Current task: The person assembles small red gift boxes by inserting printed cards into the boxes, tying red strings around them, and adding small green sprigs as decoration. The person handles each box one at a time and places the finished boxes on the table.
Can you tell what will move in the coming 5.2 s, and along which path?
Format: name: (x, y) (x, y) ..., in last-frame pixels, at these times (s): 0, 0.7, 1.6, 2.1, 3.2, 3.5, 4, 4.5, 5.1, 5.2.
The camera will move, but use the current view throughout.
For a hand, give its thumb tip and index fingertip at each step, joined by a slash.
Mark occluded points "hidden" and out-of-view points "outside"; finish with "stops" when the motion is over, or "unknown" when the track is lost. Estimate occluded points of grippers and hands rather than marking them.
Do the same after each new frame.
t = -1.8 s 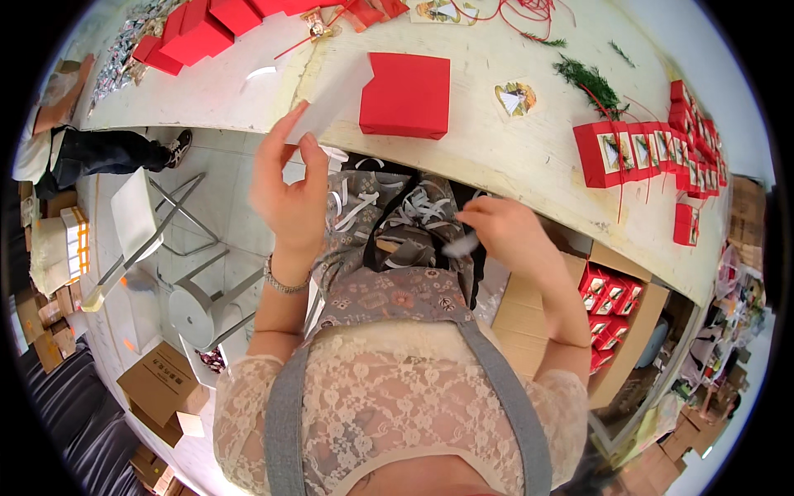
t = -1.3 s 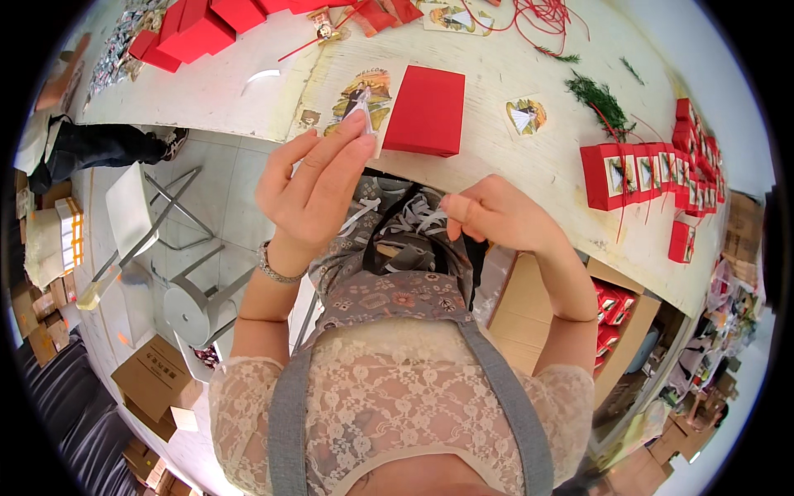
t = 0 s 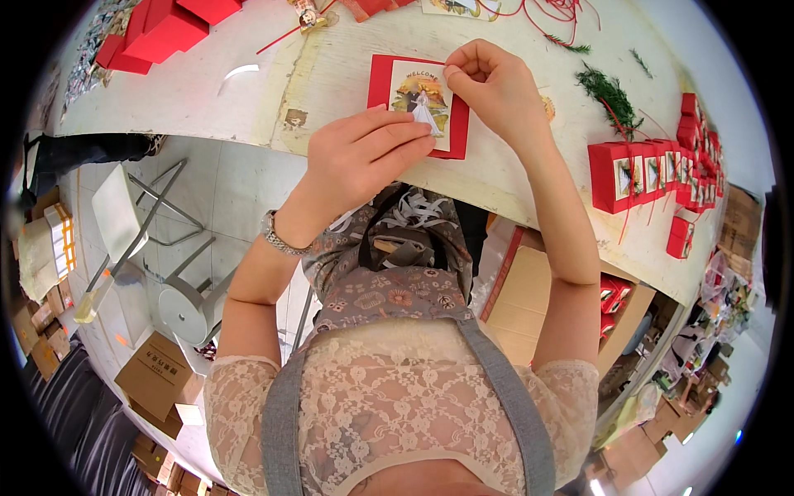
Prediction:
red gift box: (418, 105) (418, 105) (418, 105) (418, 105) (418, 105) (511, 83) (482, 147) stops
printed wedding card: (419, 103) (424, 108) (580, 137) (580, 137) (580, 137) (545, 100) (488, 150) stops
red string: hidden hidden hidden outside (440, 113) (441, 119) (382, 105) (540, 179) (496, 84) (494, 73)
left hand: (408, 151)/(426, 141) (407, 147)/(424, 136) (504, 150)/(526, 108) (515, 118)/(538, 81) (299, 83)/(303, 75) (298, 89)/(300, 80) (280, 93)/(285, 74) (344, 54)/outside (490, 65)/(483, 41) (480, 56)/(486, 52)
right hand: (447, 73)/(450, 71) (442, 75)/(453, 70) (524, 42)/(535, 29) outside (549, 173)/(551, 162) (502, 102)/(526, 34) (518, 163)/(556, 123) (617, 156)/(606, 138) (551, 39)/(524, 35) (569, 61)/(545, 51)

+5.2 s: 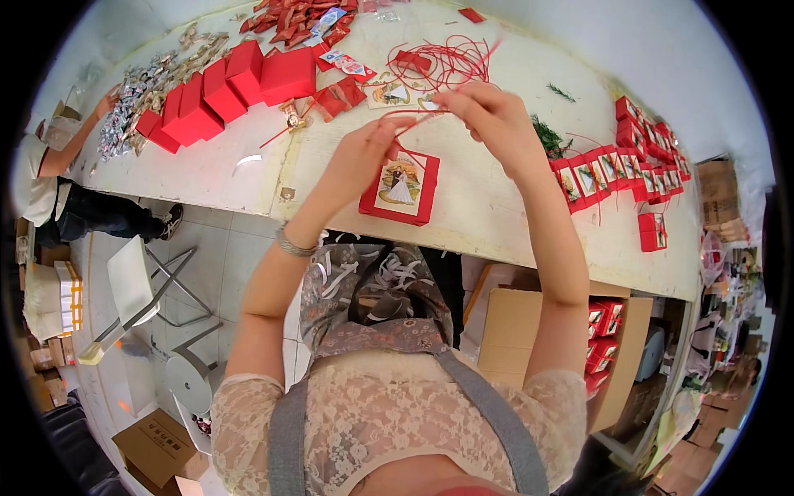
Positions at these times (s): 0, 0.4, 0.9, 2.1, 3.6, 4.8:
printed wedding card: (399, 184) (399, 184) (399, 184) (399, 184) (399, 184) (411, 196)
red string: (404, 136) (409, 162) (396, 164) (400, 181) (414, 186) (418, 204)
left hand: (395, 128)/(405, 125) (382, 165)/(403, 152) (366, 152)/(363, 165) (373, 193)/(366, 193) (406, 189)/(404, 184) (397, 200)/(395, 192)
right hand: (439, 108)/(430, 109) (414, 150)/(397, 143) (453, 141)/(439, 155) (434, 210)/(442, 209) (423, 186)/(421, 180) (506, 140)/(503, 138)

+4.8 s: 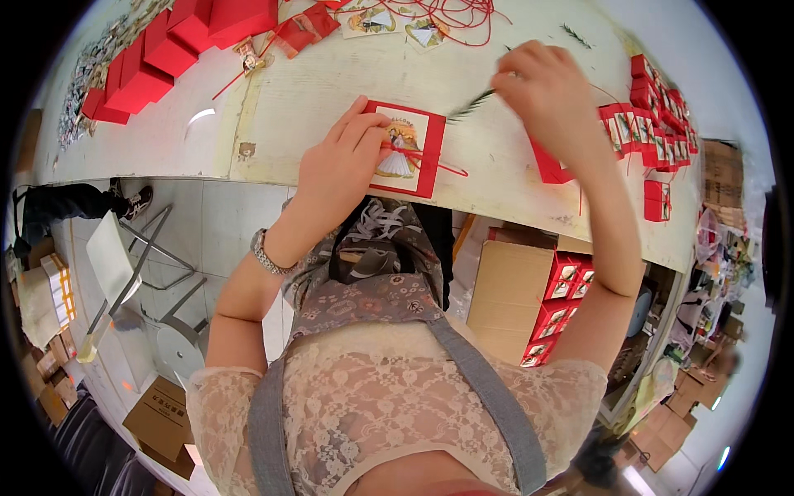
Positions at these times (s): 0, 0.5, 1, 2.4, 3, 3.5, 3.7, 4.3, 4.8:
red gift box: (402, 150) (401, 157) (407, 162) (593, 151) stops
printed wedding card: (399, 149) (400, 157) (409, 165) (606, 153) stops
red string: (407, 153) (412, 150) (404, 152) (609, 152) stops
small green sprig: (471, 104) (402, 159) (404, 172) (611, 151) stops
red gift box: (243, 17) (243, 17) (243, 17) outside (364, 128) stops
printed wedding card: (424, 35) (424, 35) (424, 35) (430, 36) (492, 165) (376, 180) (388, 183) stops
left hand: (381, 149)/(379, 140) (389, 146)/(389, 134) (385, 161)/(401, 132) outside (405, 182)/(380, 125) (381, 203)/(378, 190) (385, 206)/(384, 187) (393, 221)/(391, 196) (377, 216)/(375, 185)
right hand: (520, 85)/(517, 83) (438, 144)/(432, 135) (424, 209)/(425, 137) (417, 57)/(426, 57) (500, 185)/(500, 177) (402, 217)/(398, 212) (411, 222)/(412, 209) (409, 212)/(412, 201) (420, 211)/(424, 197)

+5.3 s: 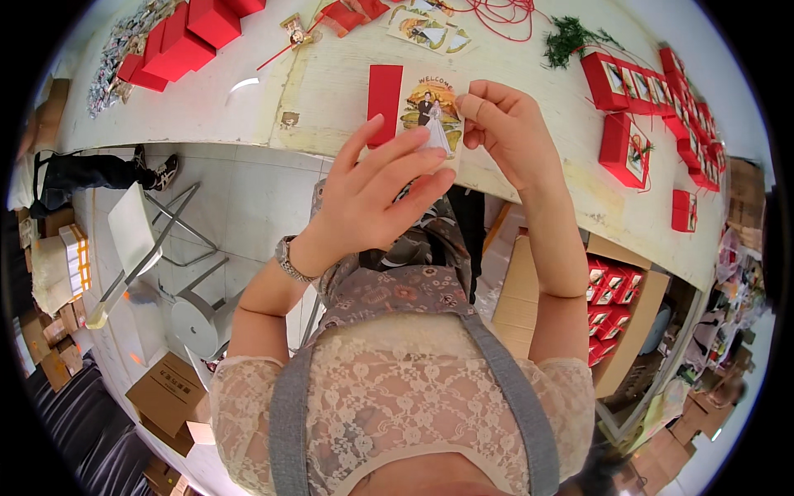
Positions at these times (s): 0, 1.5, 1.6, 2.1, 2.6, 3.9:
printed wedding card: (431, 117) (436, 209) (446, 138) (428, 128) (434, 127) (422, 123)
left hand: (422, 183)/(435, 171) (411, 187)/(384, 155) (430, 172)/(395, 133) (386, 144)/(399, 126) (419, 178)/(413, 133) (390, 169)/(407, 152)
right hand: (458, 105)/(448, 105) (474, 204)/(462, 194) (474, 164)/(470, 144) (433, 158)/(437, 142) (441, 182)/(440, 154) (464, 121)/(452, 116)

